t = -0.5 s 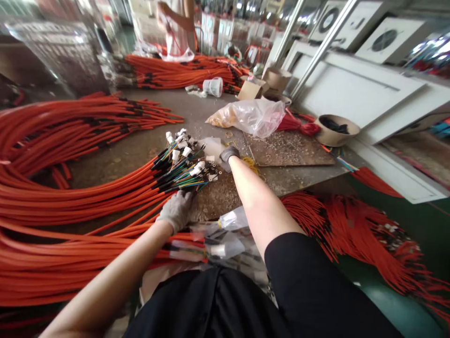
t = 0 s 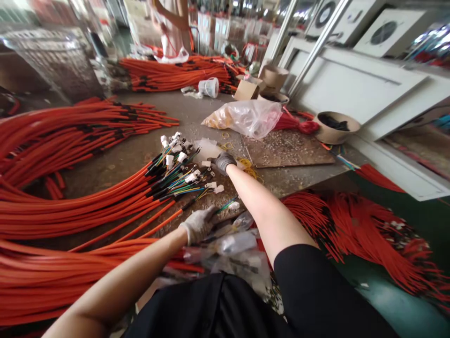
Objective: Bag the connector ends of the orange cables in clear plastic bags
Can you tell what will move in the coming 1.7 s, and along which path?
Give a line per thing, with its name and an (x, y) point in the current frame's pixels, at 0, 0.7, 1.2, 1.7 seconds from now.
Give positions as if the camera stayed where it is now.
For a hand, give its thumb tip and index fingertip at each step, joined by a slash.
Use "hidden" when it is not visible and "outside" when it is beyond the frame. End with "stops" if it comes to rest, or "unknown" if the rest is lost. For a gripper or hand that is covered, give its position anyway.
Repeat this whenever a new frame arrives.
orange cable with white connector: (218, 210) (221, 205) (209, 187) (215, 191)
clear plastic bag: hidden (235, 165) (232, 194) (239, 191)
left hand: (219, 213)/(219, 211) (228, 206)/(221, 214) (225, 203)/(212, 196) (218, 199)/(217, 192)

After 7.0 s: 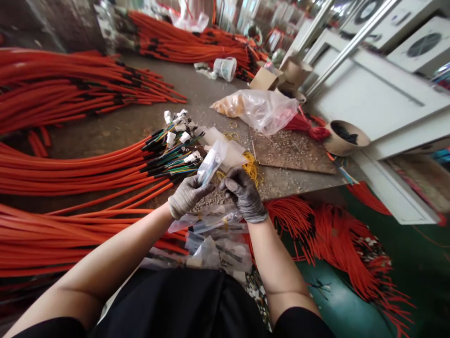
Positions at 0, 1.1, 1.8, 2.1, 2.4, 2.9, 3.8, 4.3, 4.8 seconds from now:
orange cable with white connector: (201, 178) hidden (209, 208) (233, 215) (225, 227) (198, 216) (198, 216) hidden hidden
clear plastic bag: (212, 161) (242, 185) (225, 205) (248, 213) (239, 230) (223, 214) stops
yellow rubber band: (222, 178) (221, 181) (227, 203) (240, 196) (228, 227) hidden hidden hidden hidden
orange cable with white connector: hidden hidden hidden hidden hidden (216, 176) (205, 166) (221, 180) (217, 177)
clear plastic bag: hidden hidden hidden hidden hidden (229, 142) (241, 180) (248, 176) (245, 177)
right hand: (225, 181)/(228, 179) (219, 175)/(215, 181) (225, 181)/(214, 185) (232, 181)/(228, 194) (222, 169)/(225, 162) (243, 151)/(243, 154) unknown

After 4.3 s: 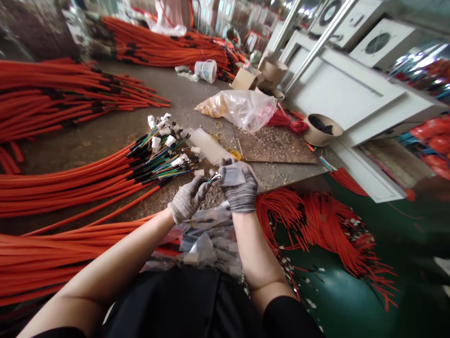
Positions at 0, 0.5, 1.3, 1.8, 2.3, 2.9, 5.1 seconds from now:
orange cable with white connector: (210, 181) (205, 179) (202, 179) (197, 186) (188, 186) (192, 187) (213, 212)
clear plastic bag: (235, 175) (232, 176) (222, 172) (208, 174) (199, 171) (206, 174) (224, 210)
yellow rubber band: hidden hidden hidden hidden hidden (233, 167) (218, 204)
left hand: (211, 185)/(208, 190) (203, 182)/(205, 178) (209, 177)/(208, 169) (206, 193)/(199, 194) (202, 189)/(197, 192) (202, 194)/(200, 189) (215, 218)/(214, 221)

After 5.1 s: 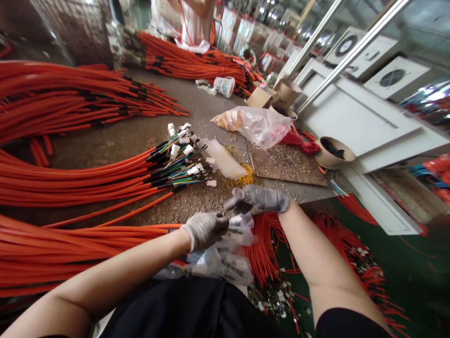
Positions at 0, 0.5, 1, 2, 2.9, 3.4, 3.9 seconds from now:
orange cable with white connector: (226, 225) (194, 225) (194, 225) (194, 225) hidden hidden hidden
clear plastic bag: (240, 225) (221, 224) (221, 224) (221, 224) (221, 224) (221, 224) hidden
yellow rubber band: (230, 217) (217, 219) (217, 219) hidden hidden hidden hidden
orange cable with white connector: hidden (171, 188) (203, 174) (209, 176) (214, 193) (218, 195) (205, 196)
clear plastic bag: hidden hidden (222, 153) (238, 189) (240, 189) (250, 193) (222, 196)
left hand: (226, 231)/(225, 234) (172, 196)/(168, 191) (215, 183)/(210, 183) (217, 188)/(216, 173) (225, 202)/(220, 191) (224, 199)/(214, 203) (207, 192)/(205, 180)

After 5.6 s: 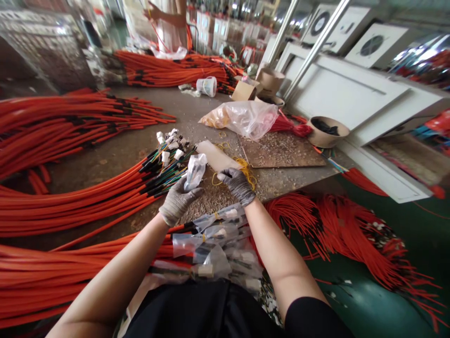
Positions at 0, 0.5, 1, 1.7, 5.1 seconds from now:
orange cable with white connector: (187, 188) (189, 188) (193, 189) (175, 180) (188, 222)
clear plastic bag: (195, 172) (198, 173) (207, 179) (181, 159) (216, 213)
yellow rubber band: (216, 179) (204, 189) (200, 187) (179, 176) (215, 213)
left hand: (205, 188)/(198, 179) (204, 191)/(198, 192) (203, 196)/(199, 183) (182, 184)/(177, 184) (161, 190)/(162, 186)
right hand: (217, 175)/(218, 176) (222, 188)/(215, 193) (198, 189)/(200, 185) (221, 167)/(214, 158) (219, 158)/(223, 161)

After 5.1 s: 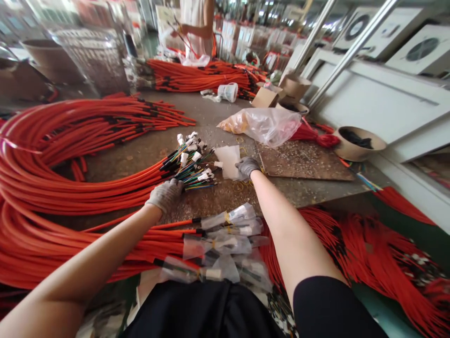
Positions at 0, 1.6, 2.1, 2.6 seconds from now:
orange cable with white connector: (181, 185) (207, 191) (192, 189) (200, 202)
clear plastic bag: (229, 161) (238, 180) (222, 187) (213, 191)
left hand: (178, 188)/(179, 185) (209, 203)/(209, 197) (193, 182)/(197, 180) (201, 205)/(197, 206)
right hand: (235, 163)/(239, 165) (238, 173)/(228, 167) (201, 195)/(196, 194) (201, 198)/(202, 187)

